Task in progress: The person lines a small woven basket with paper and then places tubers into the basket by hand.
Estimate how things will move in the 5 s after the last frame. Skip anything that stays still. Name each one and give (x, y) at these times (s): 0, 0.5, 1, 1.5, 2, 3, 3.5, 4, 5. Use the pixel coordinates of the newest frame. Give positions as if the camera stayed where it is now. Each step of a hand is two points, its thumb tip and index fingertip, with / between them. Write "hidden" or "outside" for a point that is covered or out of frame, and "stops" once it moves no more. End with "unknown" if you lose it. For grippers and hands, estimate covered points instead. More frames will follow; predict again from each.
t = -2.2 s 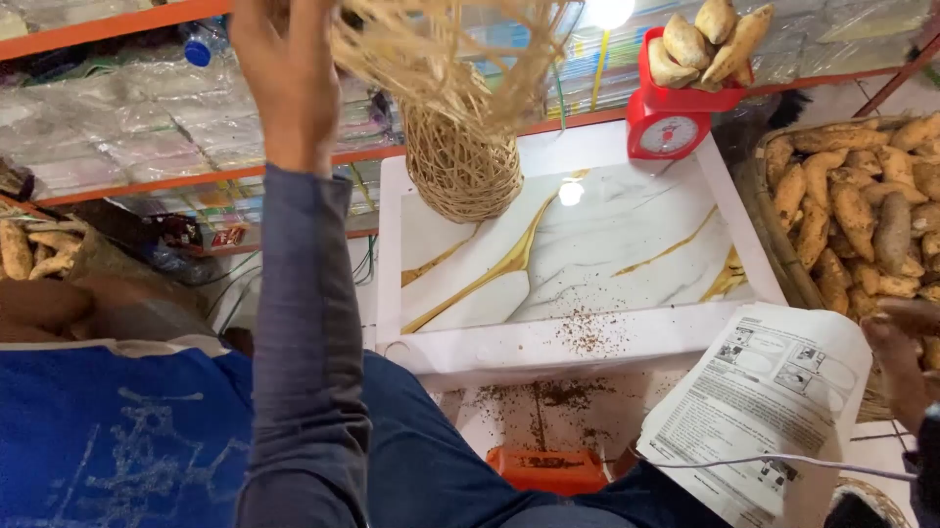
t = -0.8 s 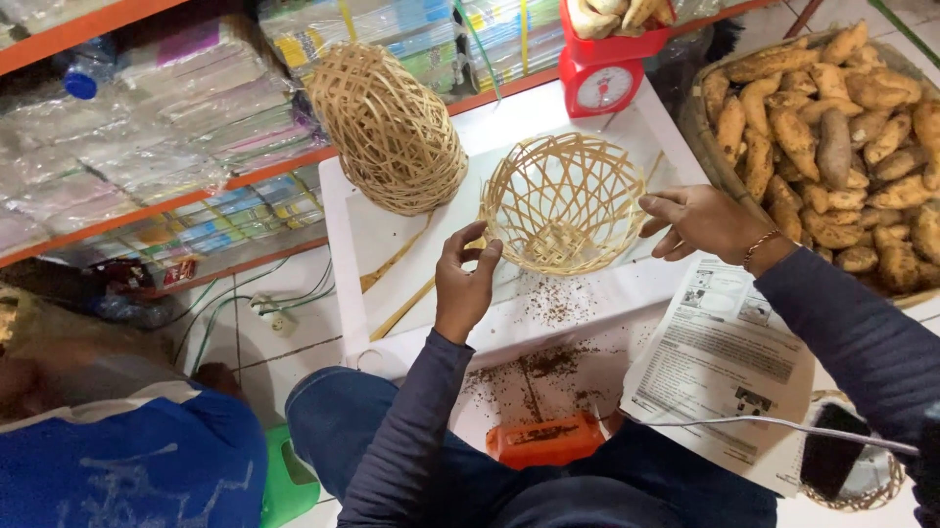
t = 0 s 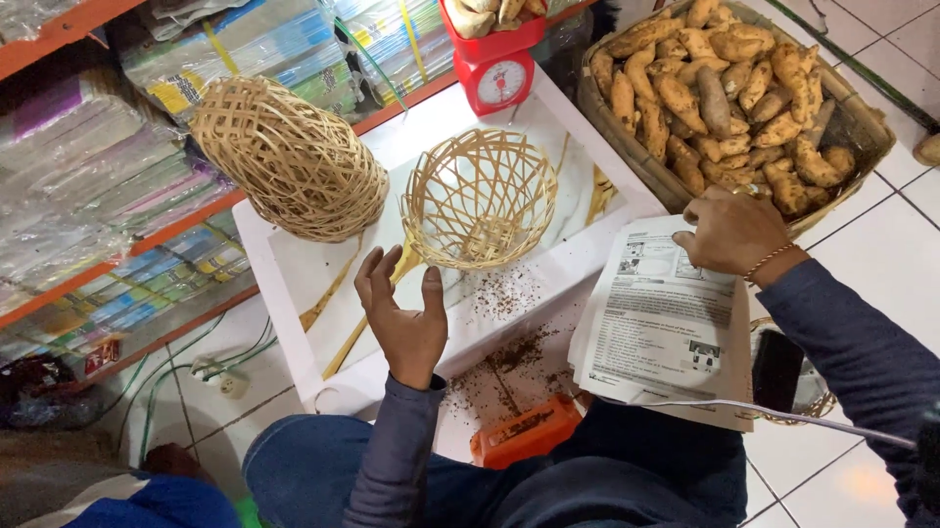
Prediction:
printed paper sheet: (668, 320) (670, 324) (675, 326) (682, 316) (652, 291) (489, 223) (482, 219) (478, 232) (489, 222)
left hand: (430, 272)/(401, 249) (537, 329)/(542, 331) (617, 343)/(604, 331) (648, 316)/(597, 261) (581, 253)/(582, 237) (411, 244)/(381, 227) (419, 247)/(355, 219) (491, 251)/(473, 217) (472, 230)/(458, 209)
right hand: (672, 238)/(688, 224) (686, 234)/(692, 239) (686, 235)/(691, 243) (709, 231)/(708, 230) (754, 225)/(746, 217) (572, 179)/(564, 182) (577, 189)/(589, 167) (490, 240)/(479, 213) (481, 192)/(480, 170)

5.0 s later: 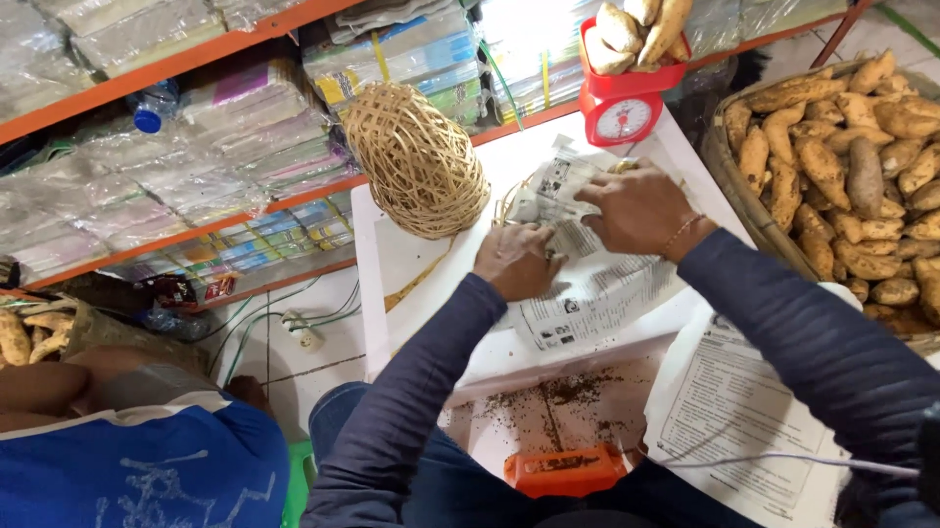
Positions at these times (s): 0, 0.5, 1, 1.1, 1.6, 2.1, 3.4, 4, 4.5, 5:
small woven basket: (566, 227) (566, 226) (563, 219) (559, 222) (562, 223) (556, 221) (567, 217) (567, 214) (569, 225) (588, 227)
printed paper sheet: (585, 257) (581, 255) (568, 248) (562, 251) (554, 259) (558, 260) (566, 269) (581, 247) (534, 223) (566, 214)
left hand: (563, 259)/(554, 236) (530, 231)/(518, 217) (509, 201)/(494, 198) (512, 204)/(498, 201) (502, 213)/(493, 200) (530, 263)/(522, 271) (547, 254)/(542, 233) (572, 331)/(575, 281) (546, 283)/(548, 274) (559, 298)/(567, 303)
right hand: (581, 224)/(585, 203) (587, 225)/(584, 214) (585, 248)/(592, 240) (576, 250)/(587, 247) (547, 265)/(565, 265) (564, 259)/(576, 259) (571, 254)/(561, 220) (627, 172)/(620, 162) (646, 239)/(662, 211) (608, 341)/(572, 271)

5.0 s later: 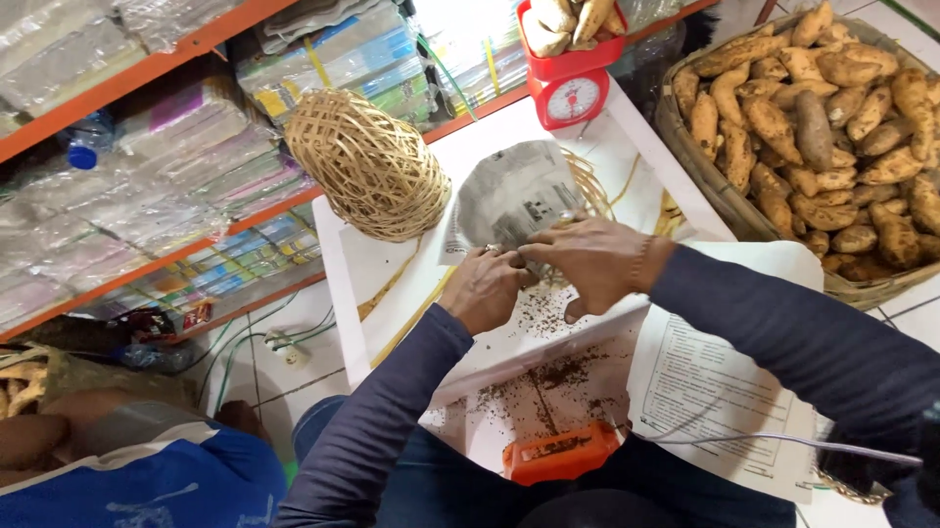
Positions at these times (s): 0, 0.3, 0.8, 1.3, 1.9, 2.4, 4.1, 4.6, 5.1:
small woven basket: (536, 213) (526, 218) (530, 215) (528, 216) (547, 215) (539, 214) (568, 175) (568, 175) (586, 182)
printed paper sheet: (514, 202) (517, 203) (524, 204) (528, 207) (550, 204) (543, 200) (560, 169) (560, 169) (580, 177)
printed paper sheet: (717, 381) (717, 381) (717, 381) (717, 381) (717, 381) (717, 371) (724, 374) (815, 345) (788, 368)
left hand: (518, 286)/(528, 290) (505, 280)/(524, 258) (497, 277)/(500, 277) (487, 275)/(488, 270) (526, 297)/(534, 253) (546, 296)/(545, 248) (679, 360)/(643, 320) (699, 385)/(689, 349) (579, 175)/(586, 99)
right hand: (568, 323)/(526, 258) (531, 325)/(543, 289) (575, 281)/(577, 261) (568, 287)/(564, 277) (695, 280)/(723, 253) (701, 284)/(729, 270) (722, 269)/(721, 264) unknown

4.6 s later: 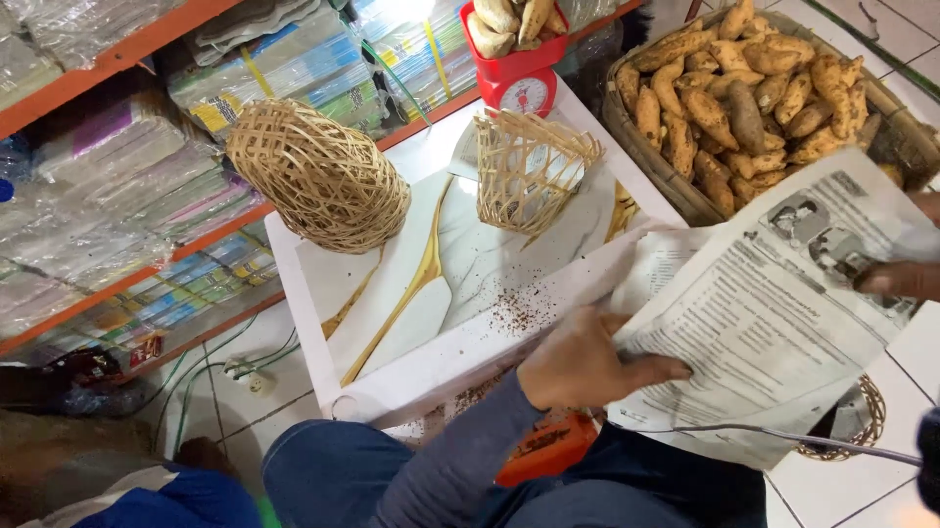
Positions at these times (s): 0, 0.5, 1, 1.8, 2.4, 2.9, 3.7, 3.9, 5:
small woven basket: (529, 170) (545, 178) (522, 227) hidden hidden hidden (520, 231) (518, 228) (509, 231)
printed paper sheet: (520, 164) (538, 174) (517, 205) (499, 144) (499, 144) (499, 144) hidden hidden hidden
printed paper sheet: (771, 315) (747, 341) (692, 383) (512, 289) (512, 251) (519, 243) (527, 253) (523, 252) (509, 245)
left hand: (671, 366)/(658, 331) (537, 172)/(538, 97) (515, 287)/(512, 281) (451, 284)/(457, 270) (426, 272)/(421, 239) (523, 266)/(518, 243) (536, 256)/(512, 222) (536, 251)/(514, 220) (529, 255)/(507, 241)

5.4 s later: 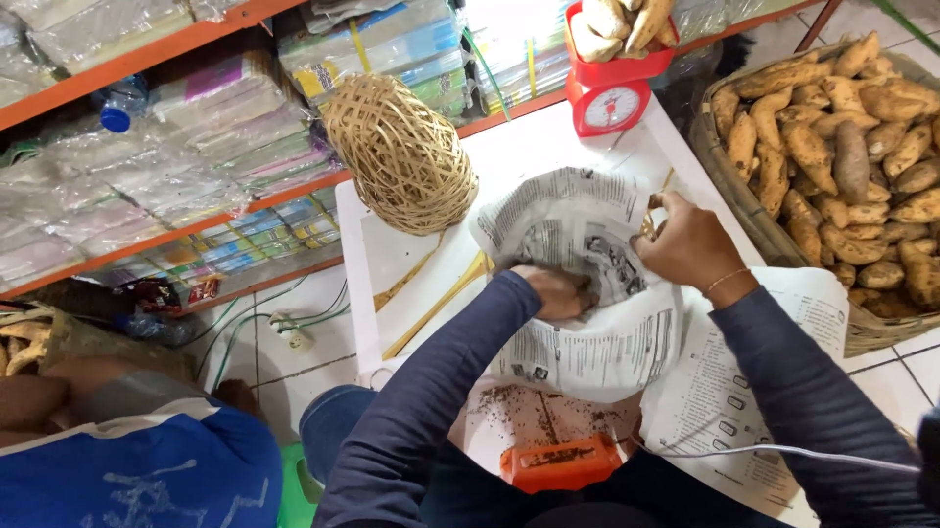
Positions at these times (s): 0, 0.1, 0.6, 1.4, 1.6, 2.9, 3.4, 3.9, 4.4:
small woven basket: (576, 257) (577, 255) (581, 256) (572, 249) (566, 255) (551, 239) (550, 233) stops
printed paper sheet: (580, 279) (578, 277) (580, 277) (575, 272) (564, 273) (551, 242) (556, 232) stops
long tuber: (648, 22) (648, 22) (648, 22) (648, 22) (648, 22) (648, 22) (648, 22) (662, 22) (668, 9)
left hand: (600, 297)/(587, 291) (604, 300)/(589, 298) (573, 294)/(555, 295) (556, 285)/(547, 286) (550, 271)/(537, 269) (550, 305)/(531, 279) (537, 295)/(540, 284) stops
right hand: (639, 241)/(648, 206) (635, 238)/(645, 196) (612, 267)/(614, 274) (586, 272)/(608, 271) (583, 272)/(614, 270) (596, 294)/(593, 266) outside/(685, 7) outside outside

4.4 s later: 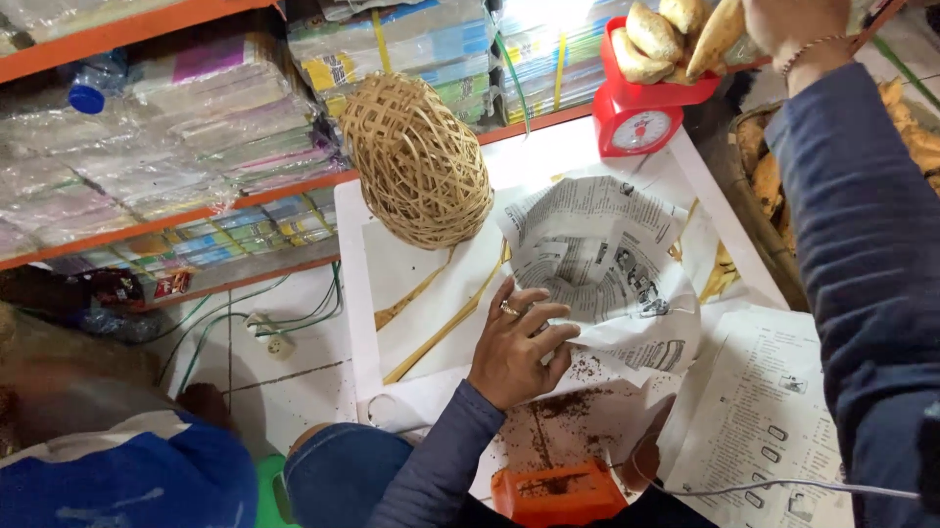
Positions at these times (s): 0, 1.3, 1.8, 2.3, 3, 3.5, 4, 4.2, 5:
long tuber: (715, 37) (552, 289) (548, 284) (547, 282) (548, 279) (547, 276) (549, 277) (549, 278) (546, 257)
left hand: (566, 338)/(573, 334) (559, 342)/(568, 340) (552, 342)/(560, 338) (549, 338)/(558, 334) (543, 338)/(551, 336) (542, 338)/(551, 335) (543, 340)/(553, 336) (544, 340)/(553, 336) (547, 332)/(554, 324)
right hand: outside/(727, 9) (553, 273)/(559, 277) (547, 263)/(555, 277) (549, 260)/(555, 269) (548, 252)/(554, 266) (552, 247)/(551, 257) (548, 253)/(555, 264) (546, 257)/(544, 263) (661, 3)/outside

